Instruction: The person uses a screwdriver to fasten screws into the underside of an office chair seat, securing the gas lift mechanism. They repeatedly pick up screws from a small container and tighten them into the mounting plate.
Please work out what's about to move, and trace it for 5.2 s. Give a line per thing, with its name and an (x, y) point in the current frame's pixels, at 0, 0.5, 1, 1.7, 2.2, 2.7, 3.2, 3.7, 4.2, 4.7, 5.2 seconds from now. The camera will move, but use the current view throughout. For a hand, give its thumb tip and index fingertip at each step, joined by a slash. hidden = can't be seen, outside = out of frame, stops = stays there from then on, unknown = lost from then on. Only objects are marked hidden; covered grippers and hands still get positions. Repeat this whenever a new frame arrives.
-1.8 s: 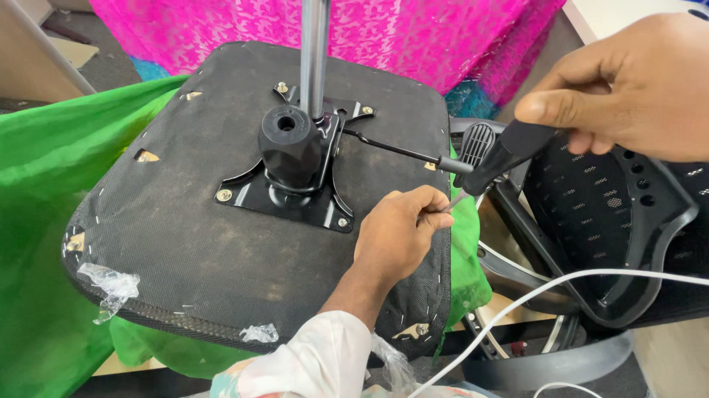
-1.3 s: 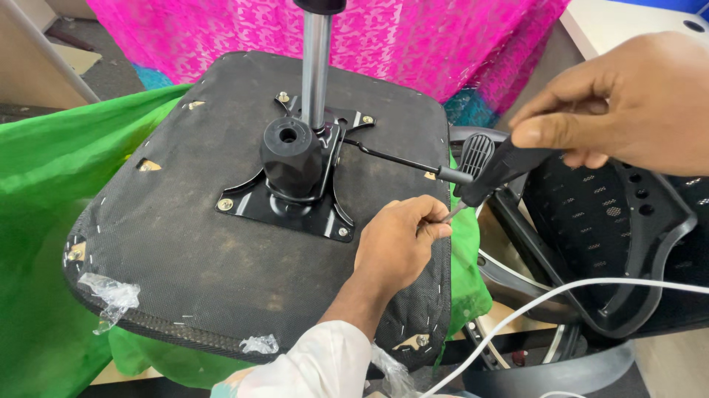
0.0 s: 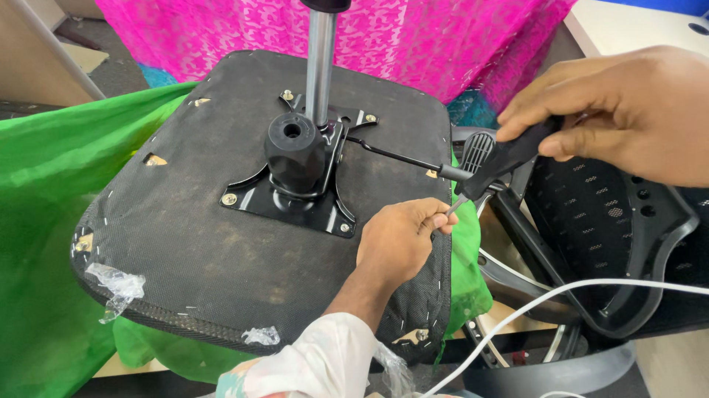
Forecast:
black-handled screwdriver: (491, 170) (489, 169) (489, 169) (491, 176) (492, 175) (493, 176) (490, 178) (487, 180) (484, 191) (481, 183) (590, 329)
left hand: (445, 213)/(452, 212) (443, 215)/(449, 211) (444, 218)/(451, 216) (443, 223)/(441, 209) (442, 220)/(444, 212) (448, 223)/(448, 210) (446, 220)/(447, 214) (444, 224)/(449, 221) (449, 234)/(441, 223) (436, 228)/(434, 218) (539, 269)/(568, 272)
right hand: (513, 146)/(491, 123) (536, 140)/(505, 110) (532, 130)/(501, 103) (526, 139)/(539, 138) (539, 148)/(517, 130) (528, 149)/(516, 132) (522, 154)/(503, 133) (520, 167)/(491, 134) (500, 162)/(534, 173) (502, 166)/(504, 136) (621, 377)/(596, 345)

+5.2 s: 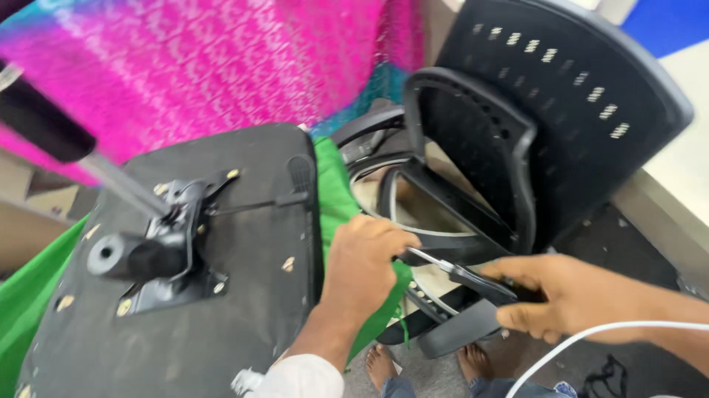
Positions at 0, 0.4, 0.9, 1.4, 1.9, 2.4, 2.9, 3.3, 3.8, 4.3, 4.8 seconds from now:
black-handled screwdriver: (465, 276) outside outside outside (584, 193) (338, 131) (287, 117) (272, 162) (282, 183) (272, 195) (272, 195)
black office chair seat with gas lift: (177, 271) (177, 271) (177, 271) (177, 271) (177, 271) (151, 293) (177, 280) (168, 273) (177, 270) (164, 277) (164, 277)
small metal screw: hidden hidden hidden outside (546, 239) (327, 175) (290, 157) (284, 195) (297, 210) (294, 217) hidden
left hand: (395, 250)/(415, 243) outside outside outside (549, 252)/(547, 240) (309, 207)/(294, 188) (288, 224)/(285, 203) (276, 238)/(280, 220) (252, 218)/(254, 213) (276, 243)/(268, 241) (261, 219)/(254, 220)
right hand: (491, 310)/(480, 286) outside outside outside (558, 233)/(564, 225) (338, 176)/(341, 165) (294, 150)/(296, 144) (285, 190)/(287, 186) (300, 202)/(299, 200) (296, 211)/(294, 209) (296, 210)/(298, 207)

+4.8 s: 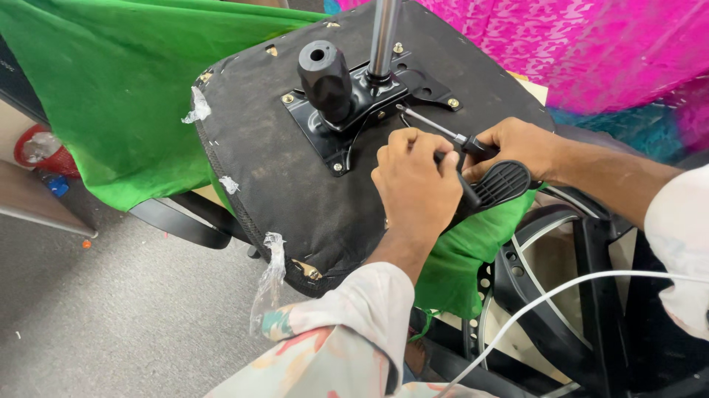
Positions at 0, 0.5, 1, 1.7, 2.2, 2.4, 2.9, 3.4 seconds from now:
black-handled screwdriver: (468, 144) (434, 105) (547, 139) (554, 122) (532, 123) (527, 117) (525, 113) (531, 105)
left hand: (450, 160)/(444, 154) (475, 143)/(471, 135) (462, 170)/(474, 158) (457, 174)/(470, 173) (454, 170)/(467, 176) (453, 172)/(467, 176) (454, 169)/(469, 175) (461, 179)/(465, 172)
right hand: (471, 177)/(474, 175) (481, 165)/(471, 166) (579, 141)/(567, 124) (595, 123)/(588, 101) (565, 138)/(553, 116) (542, 106)/(547, 84) (564, 67)/(589, 58) (573, 75)/(557, 49)

